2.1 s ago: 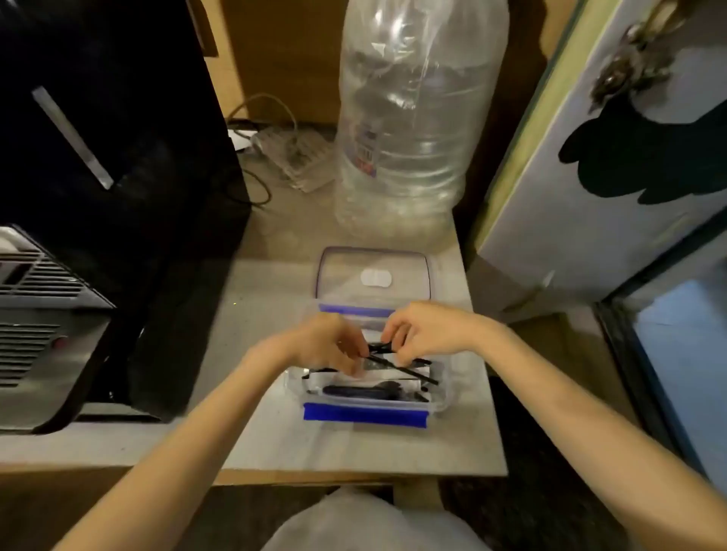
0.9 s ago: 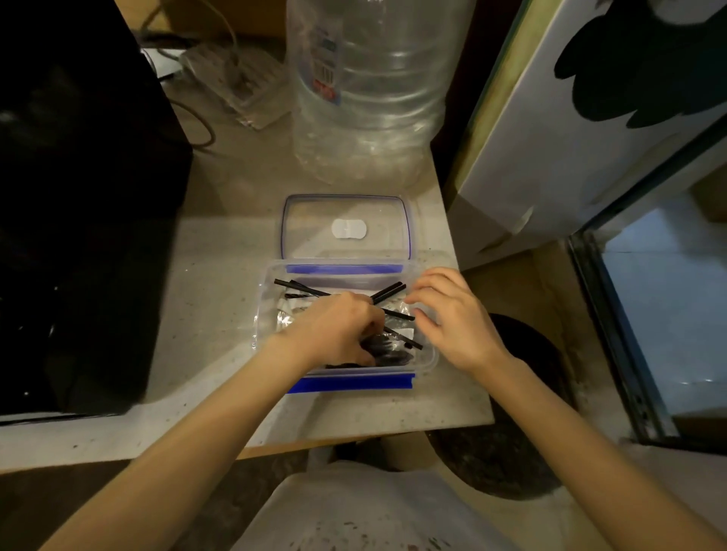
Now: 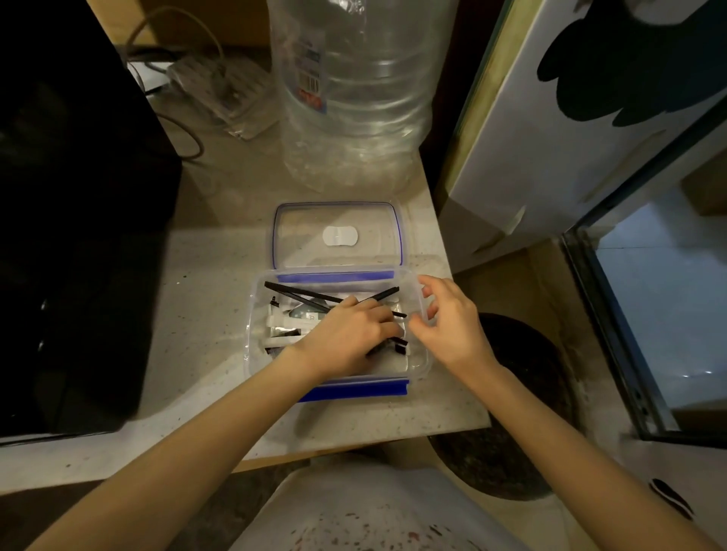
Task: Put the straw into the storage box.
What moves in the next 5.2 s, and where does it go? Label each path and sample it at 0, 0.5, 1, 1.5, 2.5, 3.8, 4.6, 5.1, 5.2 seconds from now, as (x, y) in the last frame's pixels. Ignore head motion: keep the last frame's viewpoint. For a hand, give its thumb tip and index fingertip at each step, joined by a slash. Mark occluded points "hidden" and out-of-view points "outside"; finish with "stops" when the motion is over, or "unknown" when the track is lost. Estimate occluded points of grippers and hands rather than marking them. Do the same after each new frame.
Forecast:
bunch of black straws: (333, 300) (340, 300) (334, 297) (334, 302) (333, 287) (306, 298) (335, 305) (315, 310) (315, 310)
small green and white packet: hidden hidden hidden hidden (377, 323) hidden (379, 345) stops
small green and white packet: hidden hidden hidden hidden hidden (300, 322) (304, 324) (288, 308) (282, 300)
wrapped black plastic spoons and forks: (358, 341) (352, 323) (338, 320) (326, 359) stops
white paper-wrapped straws: (292, 327) (321, 314) (347, 302) (319, 320) (299, 343) stops
left hand: (385, 350)/(405, 332) (357, 342)/(367, 308) (332, 343)/(319, 311) (297, 337)/(292, 326) (298, 328)/(294, 307) (276, 336)/(280, 326) (289, 314)/(291, 309) (271, 286)/(280, 282) (262, 282)/(270, 276)
right hand: (409, 309)/(418, 267) (408, 311)/(417, 266) (366, 320)/(363, 314) (374, 304)/(371, 301) (378, 303)/(370, 303) (312, 302)/(313, 295) (370, 314)/(367, 315) (312, 315)/(311, 300) (312, 316)/(308, 301)

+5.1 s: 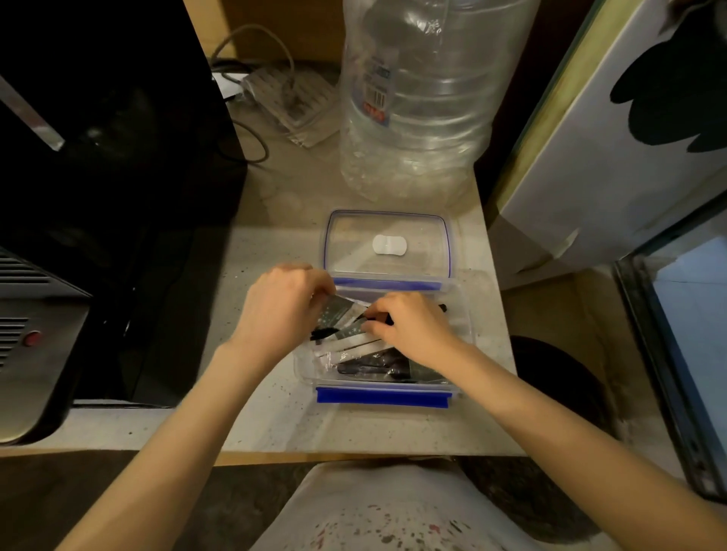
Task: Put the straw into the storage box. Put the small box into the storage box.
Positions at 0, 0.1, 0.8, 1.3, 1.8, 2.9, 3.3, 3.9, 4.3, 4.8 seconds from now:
bunch of black straws: (366, 315) (366, 315) (346, 306) (395, 314) (366, 319) (362, 324) (360, 327) (360, 328) (379, 311) (379, 311)
small green and white packet: (340, 311) (336, 302) (449, 269) (447, 325) (432, 359) stops
small green and white packet: hidden hidden hidden hidden hidden hidden hidden hidden (372, 286) (425, 293)
left hand: (326, 289)/(334, 285) (319, 283)/(327, 279) (427, 322)/(437, 319) (409, 313)/(423, 300) (329, 312)/(332, 310) (322, 326)/(329, 319) (326, 330)/(330, 321) (323, 330)/(329, 318) (325, 332)/(329, 313) (342, 308)/(338, 305)
right hand: (360, 320)/(359, 305) (359, 321)/(356, 306) (460, 240)/(450, 240) (437, 299)/(429, 301) (390, 312)/(383, 313) (367, 315)/(369, 310) (369, 318)/(364, 318) (373, 314)/(381, 318) (395, 284)/(402, 288) (452, 283)/(444, 274)

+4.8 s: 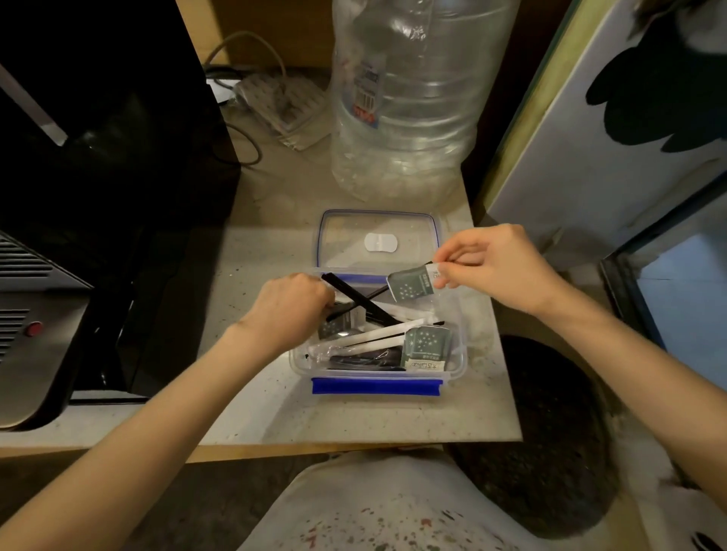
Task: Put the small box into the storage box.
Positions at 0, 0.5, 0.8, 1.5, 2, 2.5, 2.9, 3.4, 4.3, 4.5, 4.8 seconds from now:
bunch of black straws: (363, 301) (363, 301) (363, 301) (363, 301) (380, 311) (385, 307) (381, 307) (382, 303) (381, 304) (378, 297) (374, 298)
small green and white packet: (415, 283) (425, 347) (428, 350) hidden hidden hidden hidden hidden hidden hidden hidden
small green and white packet: (337, 323) (317, 300) (395, 321) (423, 347) (423, 351) (421, 353) (423, 356) (424, 357) (424, 353) (421, 347) (421, 347)
white paper-wrapped straws: (373, 337) (373, 337) (377, 337) (385, 336) (390, 336) (402, 329) (411, 318) (417, 310) hidden hidden hidden
left hand: (336, 302)/(331, 299) (306, 277)/(304, 283) (372, 329)/(375, 329) (401, 339)/(403, 334) (384, 325)/(380, 309) (393, 333)/(395, 310) (376, 334)/(381, 316) (387, 350)/(391, 333) (392, 327)/(422, 294) (391, 309)/(420, 273) (389, 306)/(410, 279)
right hand: (440, 273)/(432, 264) (414, 325)/(404, 326) (414, 318)/(404, 308) (419, 333)/(414, 316) (415, 338)/(405, 312) (420, 341)/(407, 321) (423, 351)/(412, 335) (425, 349)/(414, 344) (421, 342)/(411, 336) (421, 325)/(414, 329) (427, 310)/(417, 314)

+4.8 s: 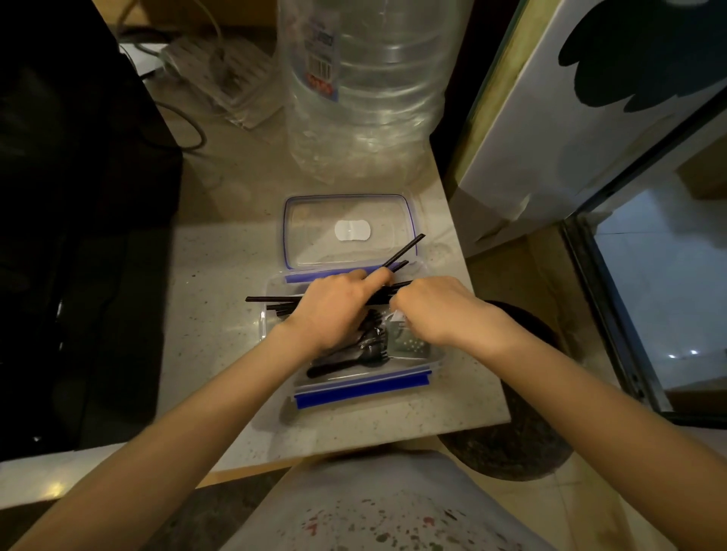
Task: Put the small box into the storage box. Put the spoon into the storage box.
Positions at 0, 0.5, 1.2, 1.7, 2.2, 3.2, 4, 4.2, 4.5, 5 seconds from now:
wrapped black plastic spoons and forks: (354, 353) (354, 353) (365, 353) (357, 346) (360, 344) (353, 353) (353, 353) (353, 353) (354, 355) (345, 315)
white paper-wrapped straws: hidden (383, 304) (369, 300) (364, 307) (369, 316) (360, 322) stops
left hand: (369, 302)/(389, 271) (368, 326)/(367, 322) (368, 356)/(358, 327) (350, 351)/(350, 333) (347, 342)/(344, 333) (341, 347)/(337, 335) (338, 350)/(341, 328) (338, 349)/(338, 335) (344, 345)/(344, 339) (350, 326)/(343, 318)
right hand: (410, 304)/(399, 307) (409, 305)/(390, 303) (403, 310)/(388, 306) (397, 309)/(376, 299) (389, 323)/(381, 308) (379, 339)/(382, 317) (375, 325)/(375, 296) (374, 325)/(371, 299) (398, 356)/(389, 327) (379, 312)/(366, 301)

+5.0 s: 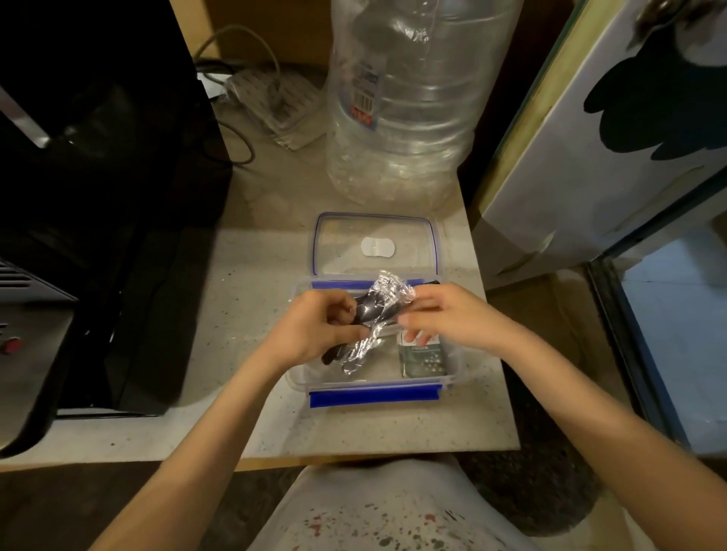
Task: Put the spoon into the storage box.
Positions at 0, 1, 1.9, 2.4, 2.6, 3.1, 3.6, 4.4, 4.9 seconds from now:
wrapped black plastic spoons and forks: (367, 315) (376, 318) (375, 330) (355, 338) (357, 343) (365, 355) (370, 367) (360, 368) (360, 368)
left hand: (368, 332)/(362, 324) (361, 309)/(377, 305) (359, 305)/(375, 310) (369, 306)/(374, 304) (382, 316)/(384, 304) (365, 343)/(367, 340) (367, 351)/(372, 353) (347, 327)/(350, 322) (345, 314)/(341, 294)
right hand: (397, 321)/(385, 311) (373, 315)/(375, 308) (364, 328)/(366, 306) (374, 303)/(366, 291) (383, 309)/(377, 305) (383, 342)/(381, 342) (395, 320)/(375, 303) (385, 291)/(383, 291) (394, 299)/(392, 300)

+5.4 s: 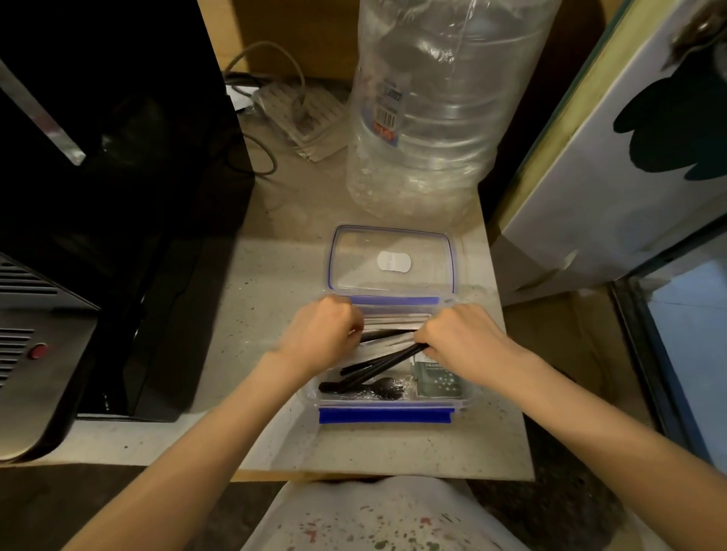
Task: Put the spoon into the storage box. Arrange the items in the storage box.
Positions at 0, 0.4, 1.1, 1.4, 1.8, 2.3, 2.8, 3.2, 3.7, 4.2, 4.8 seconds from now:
white paper-wrapped straws: (384, 326) (391, 322) (399, 322) (402, 321) (408, 322) (403, 324) (398, 321) (403, 312) (396, 326) (416, 319) (401, 328)
left hand: (362, 321)/(361, 324) (365, 331)/(360, 331) (374, 329)/(377, 323) (374, 336)/(383, 310) (378, 333)/(382, 313) (373, 326)/(372, 332) (368, 336)/(365, 335) (371, 327)/(364, 325) (377, 342)/(379, 343) (397, 331)/(401, 319) (360, 323)/(363, 324)
right hand: (426, 335)/(418, 340) (436, 367)/(421, 356) (430, 365)/(417, 343) (430, 374)/(419, 361) (429, 375)/(416, 363) (426, 378)/(414, 364) (420, 359)/(410, 343) (432, 349)/(410, 315) (422, 351)/(413, 338) (418, 365)/(417, 363) (421, 364)/(412, 361)

